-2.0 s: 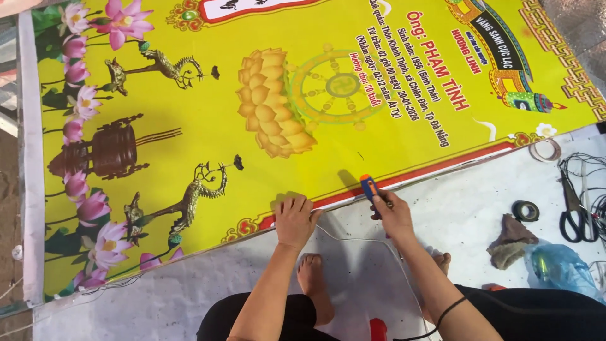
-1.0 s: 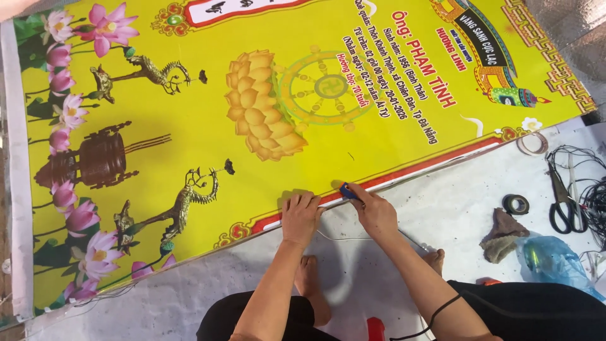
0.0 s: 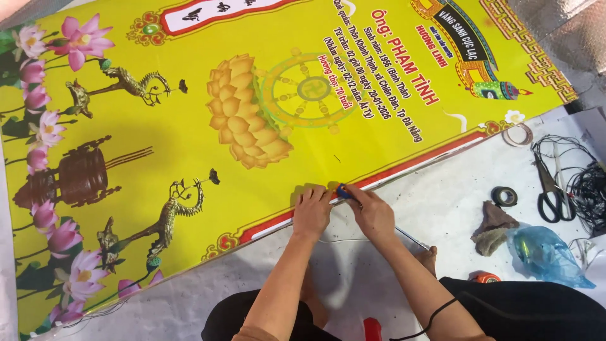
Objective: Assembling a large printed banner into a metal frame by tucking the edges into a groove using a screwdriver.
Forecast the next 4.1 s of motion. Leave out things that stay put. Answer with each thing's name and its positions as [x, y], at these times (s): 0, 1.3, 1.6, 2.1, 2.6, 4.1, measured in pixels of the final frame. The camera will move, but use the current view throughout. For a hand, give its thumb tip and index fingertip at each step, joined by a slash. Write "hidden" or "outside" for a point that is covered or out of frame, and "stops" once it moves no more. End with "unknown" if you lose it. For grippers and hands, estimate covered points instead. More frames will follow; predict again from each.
screwdriver with blue and orange handle: [349, 196] [395, 180] [404, 188] [393, 182] [436, 159] [413, 173]
left hand: [329, 202]/[329, 193] [339, 205]/[340, 192] [362, 196]/[366, 181] [363, 194]/[365, 183] [357, 192]/[370, 180] [380, 188]/[384, 171]
right hand: [349, 199]/[348, 184] [394, 186]/[398, 173] [399, 190]/[404, 179] [388, 188]/[392, 175] [428, 164]/[434, 148] [405, 180]/[410, 166]

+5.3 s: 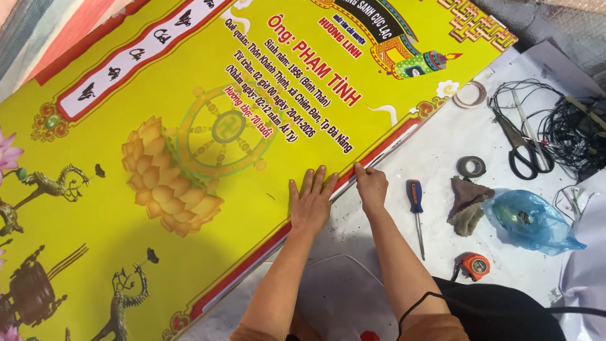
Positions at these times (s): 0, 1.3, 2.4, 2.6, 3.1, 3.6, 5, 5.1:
left hand: [326, 199]/[333, 175] [222, 262]/[237, 262] [189, 298]/[189, 290] [181, 312]/[171, 303] [180, 306]/[174, 300] [163, 328]/[150, 321] [172, 323]/[152, 310] [170, 329]/[151, 316]
right hand: [359, 166]/[356, 181] [270, 228]/[281, 238] [227, 267]/[226, 258] [216, 278]/[206, 274] [205, 289]/[201, 283] [200, 289]/[198, 284] [185, 297]/[175, 297] [186, 295]/[179, 294]

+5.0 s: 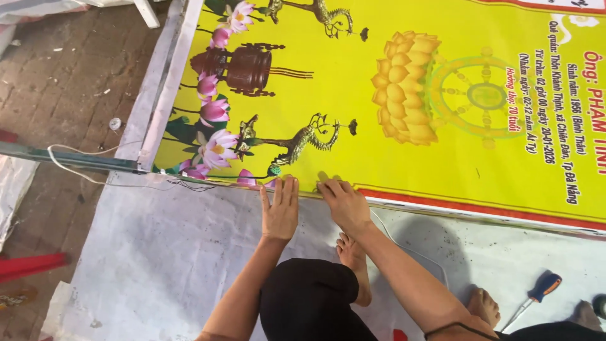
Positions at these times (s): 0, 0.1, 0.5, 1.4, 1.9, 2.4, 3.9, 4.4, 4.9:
left hand: [294, 199]/[297, 179] [288, 202]/[291, 181] [268, 189]/[267, 172] [304, 193]/[303, 182] [310, 196]/[313, 187] [323, 199]/[327, 188] [402, 211]/[394, 178] [396, 202]/[391, 176] [388, 203]/[390, 177]
right hand: [330, 194]/[322, 186] [331, 193]/[324, 187] [329, 192]/[325, 187] [334, 195]/[338, 189] [341, 196]/[345, 190] [351, 200]/[356, 193] [420, 235]/[418, 234] [506, 310]/[510, 307] [505, 295]/[515, 304]

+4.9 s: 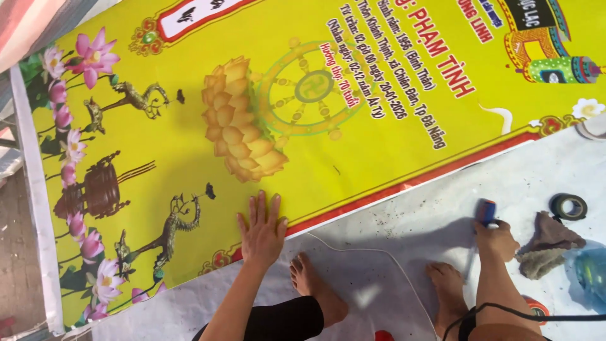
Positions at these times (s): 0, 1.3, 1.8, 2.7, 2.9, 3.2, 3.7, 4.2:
screwdriver with blue and orange handle: [488, 218] outside [404, 265] [389, 236] [392, 242] [453, 244] [502, 239] [477, 236]
left hand: [286, 222]/[275, 197] [315, 258]/[311, 230] [355, 234]/[364, 205] [350, 218]/[365, 196] [349, 219]/[365, 196] [348, 218]/[375, 208] [363, 223]/[358, 198] [364, 215]/[348, 181]
right hand: [477, 223]/[494, 225] outside [401, 247]/[394, 219] [386, 227]/[388, 207] [388, 232]/[391, 211] [438, 233]/[448, 215] [490, 240]/[483, 219] [471, 243]/[466, 221]

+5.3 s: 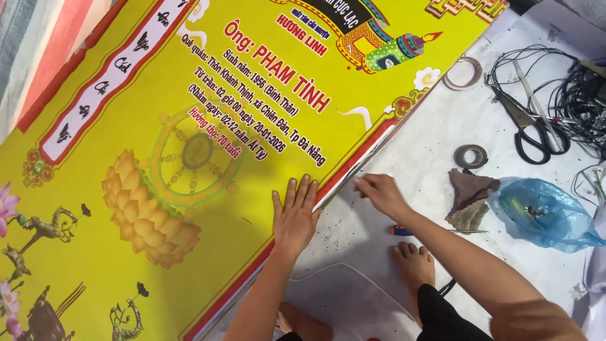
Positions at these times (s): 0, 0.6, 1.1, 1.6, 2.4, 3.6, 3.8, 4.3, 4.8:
right hand: [354, 181]/[358, 192] [358, 150]/[362, 165] [382, 134]/[383, 144] [385, 123]/[382, 136] [366, 142]/[365, 160] [391, 117]/[385, 138] [391, 118]/[389, 136] [402, 107]/[397, 129] [408, 101]/[405, 120]

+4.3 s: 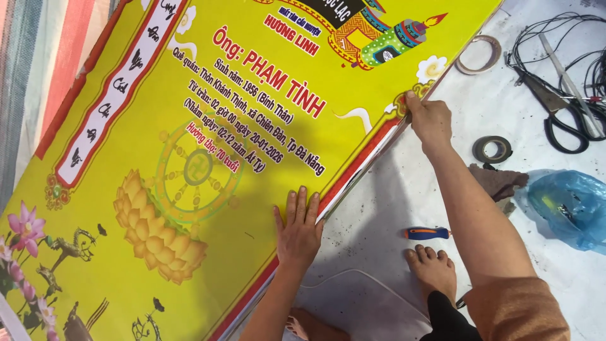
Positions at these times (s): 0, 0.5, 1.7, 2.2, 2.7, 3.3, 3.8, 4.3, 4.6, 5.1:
screwdriver with blue and orange handle: [439, 233] [439, 233] [439, 233] [439, 233] [439, 233] [439, 233] [439, 233] [439, 233] [449, 248] [330, 330]
left hand: [321, 220]/[316, 194] [319, 221]/[315, 195] [324, 220]/[314, 193] [325, 219]/[315, 192] [324, 221]/[315, 193] [323, 222]/[318, 192] [319, 224]/[319, 195] [325, 226]/[314, 197] [309, 253]/[289, 230] [249, 322]/[231, 298]
right hand: [413, 92]/[409, 117] [419, 84]/[418, 106] [440, 61]/[444, 74] [448, 49]/[448, 71] [459, 40]/[457, 65] [481, 23]/[485, 42] [504, 10]/[502, 34] [451, 210]/[456, 194] [457, 241]/[457, 229] [363, 281]/[375, 253]

